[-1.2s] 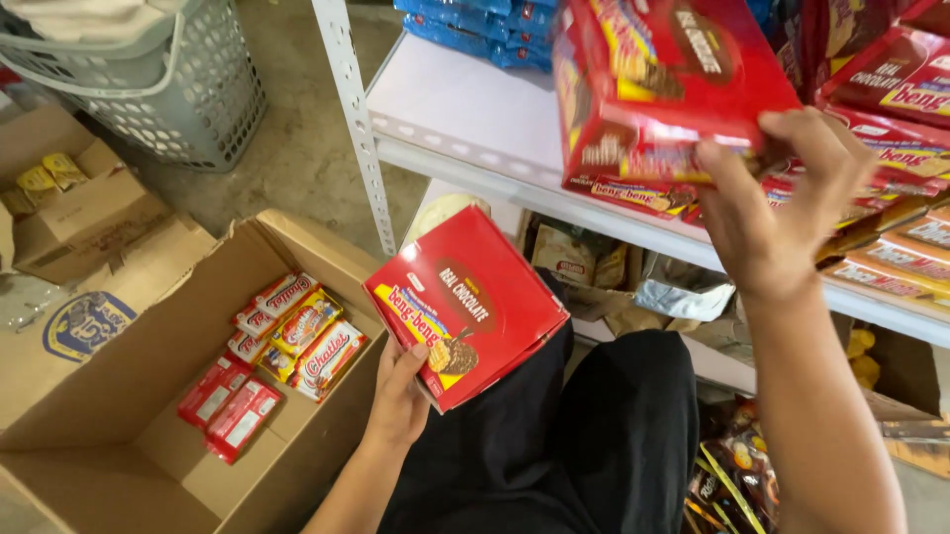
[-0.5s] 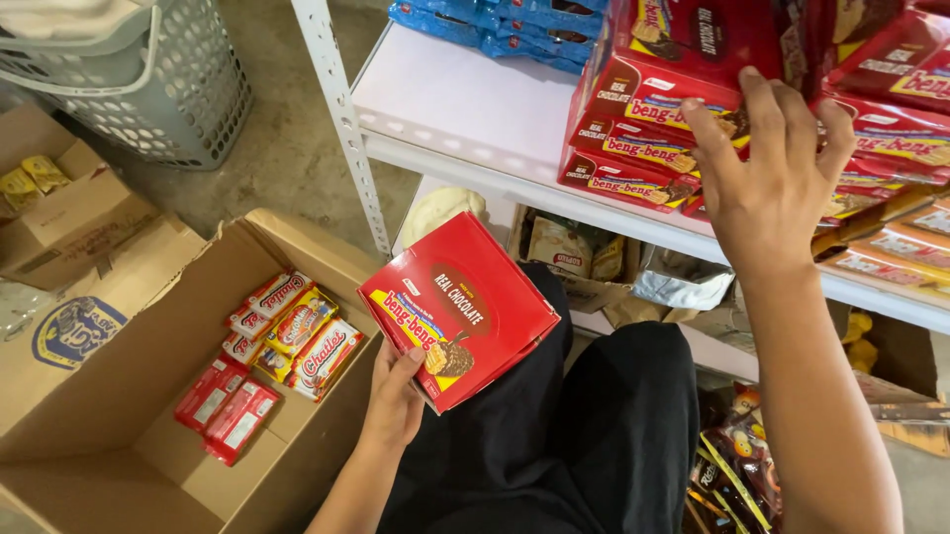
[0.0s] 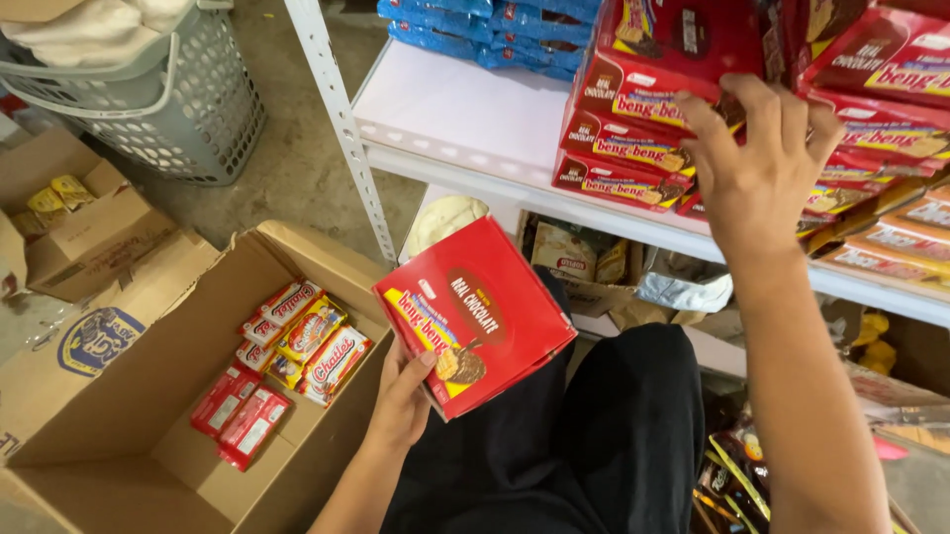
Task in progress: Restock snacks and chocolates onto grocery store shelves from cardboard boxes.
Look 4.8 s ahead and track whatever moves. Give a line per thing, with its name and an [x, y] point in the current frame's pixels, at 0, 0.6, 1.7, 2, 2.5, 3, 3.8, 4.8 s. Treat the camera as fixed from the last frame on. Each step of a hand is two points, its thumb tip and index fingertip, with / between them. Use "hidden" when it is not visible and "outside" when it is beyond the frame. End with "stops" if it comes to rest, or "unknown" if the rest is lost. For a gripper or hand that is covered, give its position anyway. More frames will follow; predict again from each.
red Beng-Beng chocolate box: [675, 64] [677, 113] stops
red Beng-Beng chocolate box: [475, 314] [555, 294] [716, 31] [718, 19] [701, 19] [700, 27] [720, 53] [720, 53]
left hand: [429, 353]/[432, 316] [486, 316]/[491, 273] [619, 83]/outside [642, 78]/outside [629, 75]/[604, 18] [617, 73]/[593, 12] [601, 126]/[585, 115] [762, 126]/[781, 65]
right hand: [700, 152]/[695, 114] [594, 385]/[621, 307] [729, 114]/[808, 40] [721, 115]/[796, 30] [738, 119]/[770, 48] [734, 111]/[742, 30] [692, 191]/[715, 164] outside

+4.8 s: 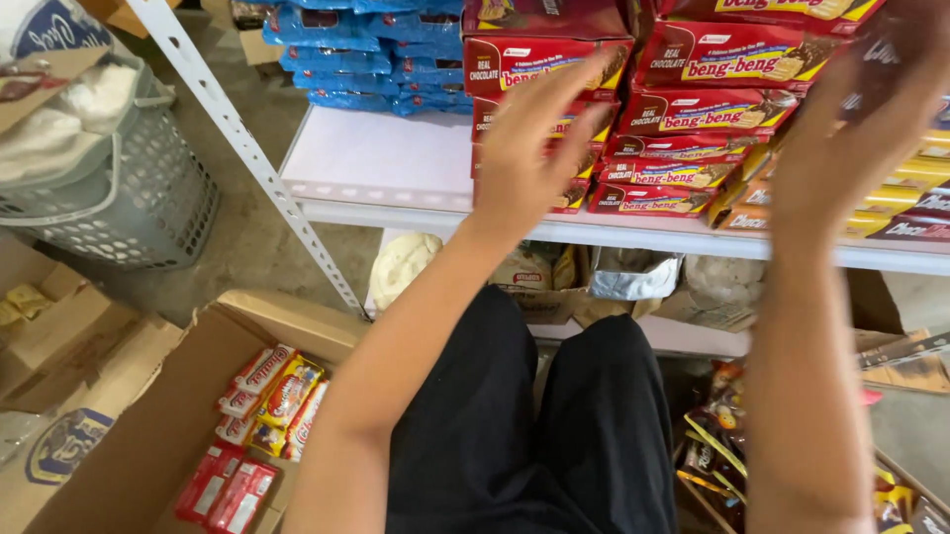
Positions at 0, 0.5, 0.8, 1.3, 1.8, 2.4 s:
red Beng-Beng chocolate box: hidden hidden hidden [512, 30] [530, 9] [555, 1]

